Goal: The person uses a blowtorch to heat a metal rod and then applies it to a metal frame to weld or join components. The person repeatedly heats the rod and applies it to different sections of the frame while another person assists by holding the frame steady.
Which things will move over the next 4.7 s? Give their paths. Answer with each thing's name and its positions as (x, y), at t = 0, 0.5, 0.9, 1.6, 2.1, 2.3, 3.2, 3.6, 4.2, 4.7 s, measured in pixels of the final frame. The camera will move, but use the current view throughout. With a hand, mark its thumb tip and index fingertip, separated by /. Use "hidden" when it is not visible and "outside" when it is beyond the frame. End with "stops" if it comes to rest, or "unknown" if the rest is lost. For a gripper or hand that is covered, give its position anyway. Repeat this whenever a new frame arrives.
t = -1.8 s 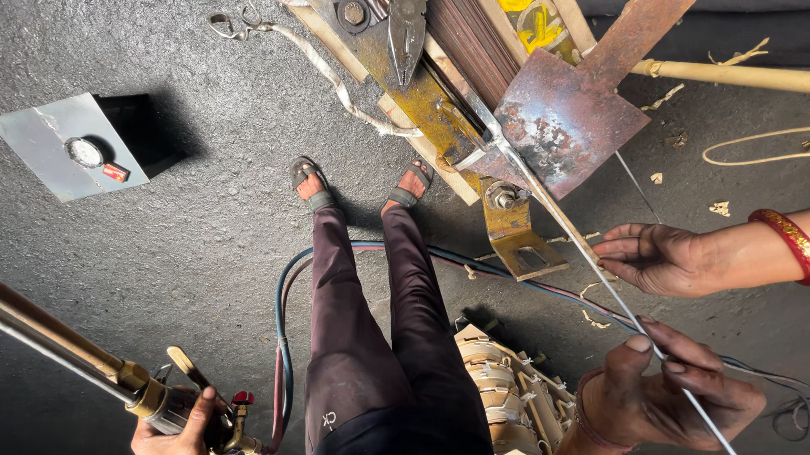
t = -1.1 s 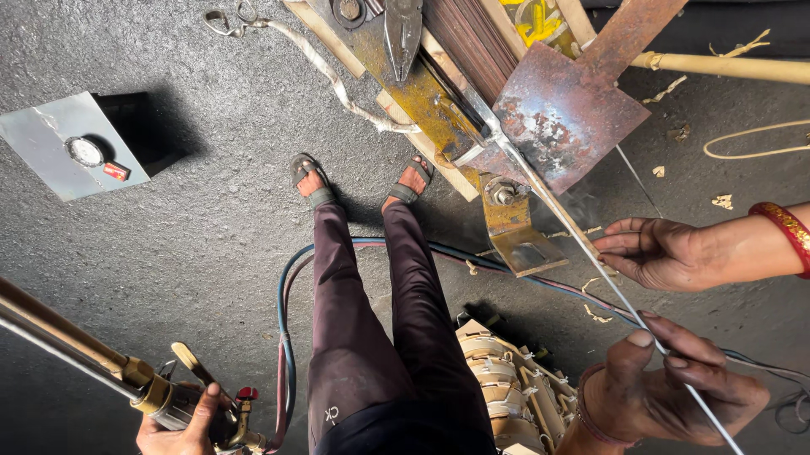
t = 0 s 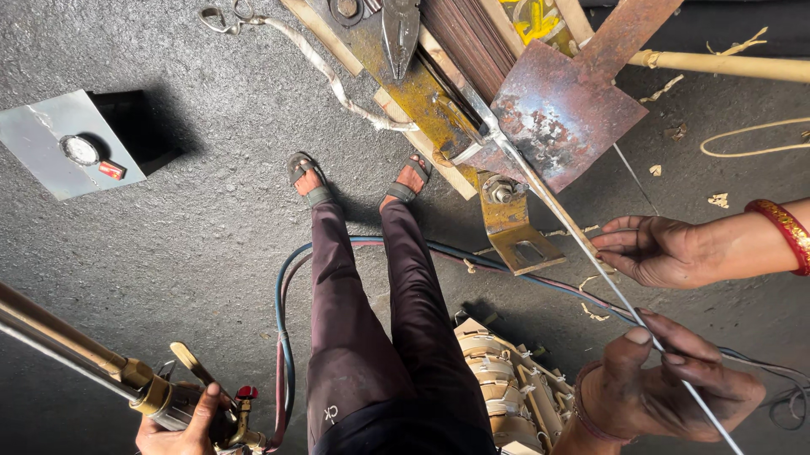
thin silver filler rod: (630, 308) (634, 312) (638, 317) (637, 312) (639, 310) (640, 309) (643, 314) stops
right hand: (641, 326)/(684, 365) (649, 325)/(690, 370) (652, 326)/(688, 366) (650, 322)/(683, 359) (651, 318)/(684, 352) (648, 318)/(685, 352) (641, 311)/(676, 342) (647, 309)/(680, 343) (645, 310)/(679, 344) (638, 295)/(666, 329)

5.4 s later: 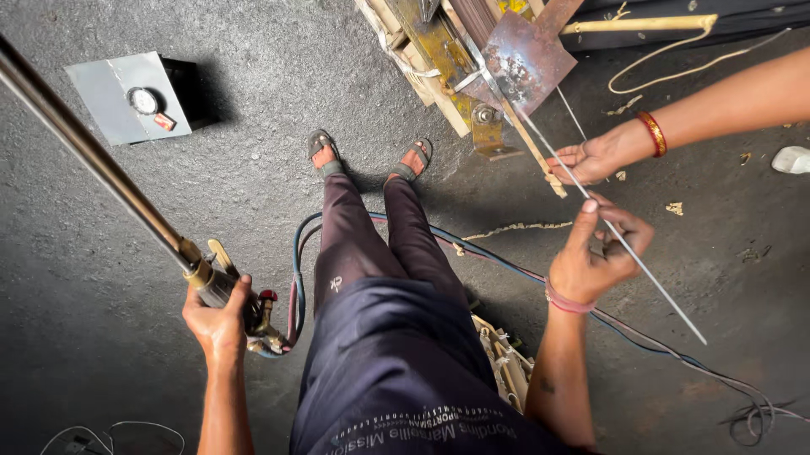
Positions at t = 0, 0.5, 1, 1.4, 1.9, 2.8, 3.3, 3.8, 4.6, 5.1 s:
brass gas welding torch: (192, 263) (197, 272) (209, 284) (213, 282) (197, 275) (164, 283) (198, 274) (232, 254) (187, 278) (179, 283)
thin silver filler rod: (602, 217) (563, 170) (555, 158) (580, 172) (616, 196) (425, 224) (274, 264) (240, 275) (201, 286) (169, 272)
left hand: (246, 278)/(228, 273) (251, 278)/(233, 278) (259, 287)/(241, 287) (263, 286)/(245, 287) (253, 281)/(235, 282) (235, 285)/(210, 285) (246, 285)/(219, 280) (274, 281)/(246, 261) (242, 291)/(218, 280) (245, 292)/(217, 284)
right hand: (591, 203)/(606, 216) (546, 154)/(557, 165) (541, 142)/(552, 156) (567, 159)/(580, 167) (619, 198)/(639, 211) (457, 247)/(438, 241) (309, 289)/(306, 280) (287, 294)/(280, 294) (272, 314)/(268, 297) (259, 307)/(264, 284)

